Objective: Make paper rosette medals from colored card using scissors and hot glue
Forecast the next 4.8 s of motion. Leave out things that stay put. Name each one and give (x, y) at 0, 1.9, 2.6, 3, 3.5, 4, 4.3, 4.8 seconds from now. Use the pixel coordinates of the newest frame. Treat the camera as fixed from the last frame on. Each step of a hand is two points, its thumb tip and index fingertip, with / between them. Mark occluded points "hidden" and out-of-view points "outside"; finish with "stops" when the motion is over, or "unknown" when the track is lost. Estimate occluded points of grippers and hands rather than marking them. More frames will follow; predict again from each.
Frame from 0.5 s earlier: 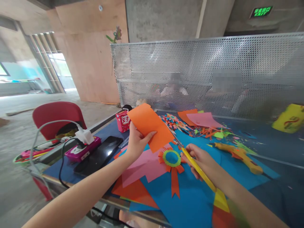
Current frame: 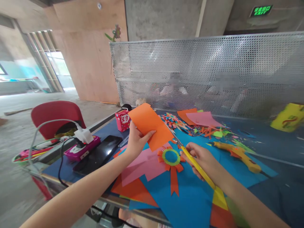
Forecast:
orange card sheet: (150, 126) (154, 125) (171, 140) (158, 128) (138, 113) (142, 112) stops
scissors with yellow and red handles: (189, 156) (223, 140) (193, 150) (191, 145) (189, 151) (188, 153) stops
left hand: (154, 131)/(142, 117) (156, 129)/(148, 112) (165, 140)/(163, 134) (158, 133)/(161, 136) (147, 122)/(148, 130) (151, 124)/(150, 133) stops
right hand: (179, 151)/(187, 156) (221, 133)/(231, 135) (182, 147)/(189, 143) (182, 148)/(189, 146) (182, 152)/(188, 153) (181, 154)/(188, 155) (181, 155)/(188, 155) (181, 157)/(187, 156)

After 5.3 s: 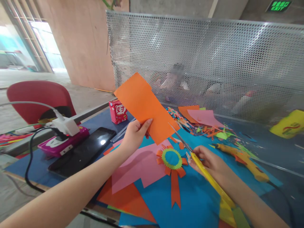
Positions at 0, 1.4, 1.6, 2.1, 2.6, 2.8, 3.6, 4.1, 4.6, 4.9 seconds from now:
orange card sheet: (146, 108) (148, 111) (148, 110) (151, 111) (148, 109) (150, 110) (153, 111) (160, 121) (162, 122) (166, 132)
left hand: (152, 120)/(149, 131) (153, 121)/(151, 131) (154, 122)/(151, 132) (156, 123)/(154, 132) (156, 124)/(155, 133) (157, 125)/(155, 135) (159, 127)/(160, 135) (161, 127)/(159, 136) (163, 130)/(162, 138) (163, 131)/(160, 140)

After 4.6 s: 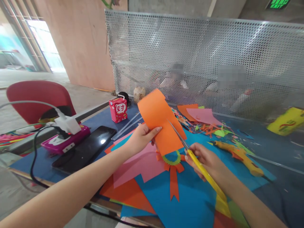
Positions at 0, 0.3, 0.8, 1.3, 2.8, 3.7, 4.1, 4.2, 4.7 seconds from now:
orange card sheet: (161, 120) (165, 130) (165, 131) (162, 125) (162, 119) (162, 114) (167, 121) (167, 122) (167, 124)
left hand: (162, 128)/(161, 135) (162, 129)/(160, 137) (163, 131)/(160, 141) (164, 132)/(161, 140) (163, 129)/(165, 128) (149, 115)/(150, 120) (154, 119)/(156, 123) stops
right hand: (182, 155)/(190, 157) (183, 155)/(189, 157) (181, 154)/(190, 157) (181, 155)/(190, 157) (181, 157)/(192, 159) (185, 155)/(191, 154) (184, 157)/(190, 157) (184, 158)/(190, 157) (184, 161)/(194, 160)

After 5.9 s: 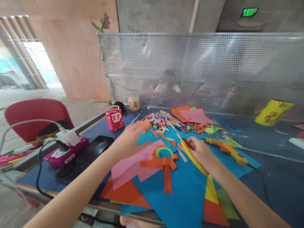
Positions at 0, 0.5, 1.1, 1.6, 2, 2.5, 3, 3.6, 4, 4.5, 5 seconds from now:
scissors with yellow and red handles: (187, 147) (186, 147) (188, 155) stops
paper rosette medal: (164, 155) (164, 155) (165, 154) (169, 145) (174, 139) (180, 132) (175, 137) (172, 132) (169, 126) (154, 118) (151, 117)
orange card strip: (156, 163) (153, 158) (151, 149) (157, 145) (164, 137) (166, 153) (165, 156) (162, 152) (161, 146) (154, 140) (149, 138)
left hand: (147, 144)/(149, 130) (153, 158)/(156, 157) (155, 150)/(149, 154) (160, 148)/(157, 152) (165, 137)/(163, 141) (169, 150)/(171, 151) (170, 151)/(171, 149) (168, 141)/(168, 141) (165, 134)/(164, 137) (154, 126)/(154, 128) (150, 125)/(151, 126)
right hand: (179, 144)/(186, 147) (183, 146)/(190, 145) (173, 151)/(171, 143) (181, 139)/(181, 135) (178, 139)/(186, 129) (183, 135)/(191, 127) (181, 140)/(186, 128) (179, 141)/(183, 129) (175, 136)/(181, 125) (159, 121)/(162, 116) (154, 121)/(156, 117)

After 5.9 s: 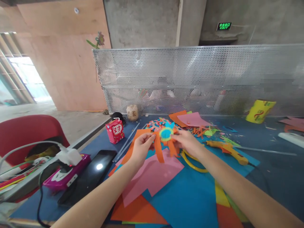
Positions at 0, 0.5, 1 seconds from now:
scissors with yellow and red handles: (191, 160) (190, 155) (193, 152)
paper rosette medal: (166, 135) (159, 153) (159, 153)
left hand: (157, 135)/(156, 137) (162, 141)/(159, 140) (164, 144)/(162, 134)
right hand: (172, 131)/(171, 133) (190, 153)/(192, 149) (200, 154)/(199, 154)

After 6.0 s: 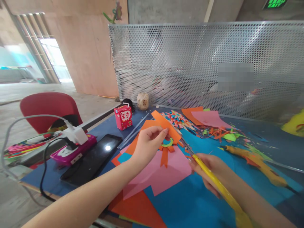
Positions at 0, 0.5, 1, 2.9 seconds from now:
orange card strip: (167, 127) (166, 126) (169, 127) (172, 132)
left hand: (168, 129)/(168, 138) (168, 129)/(168, 138) (171, 132)/(171, 140) (175, 137)/(175, 147)

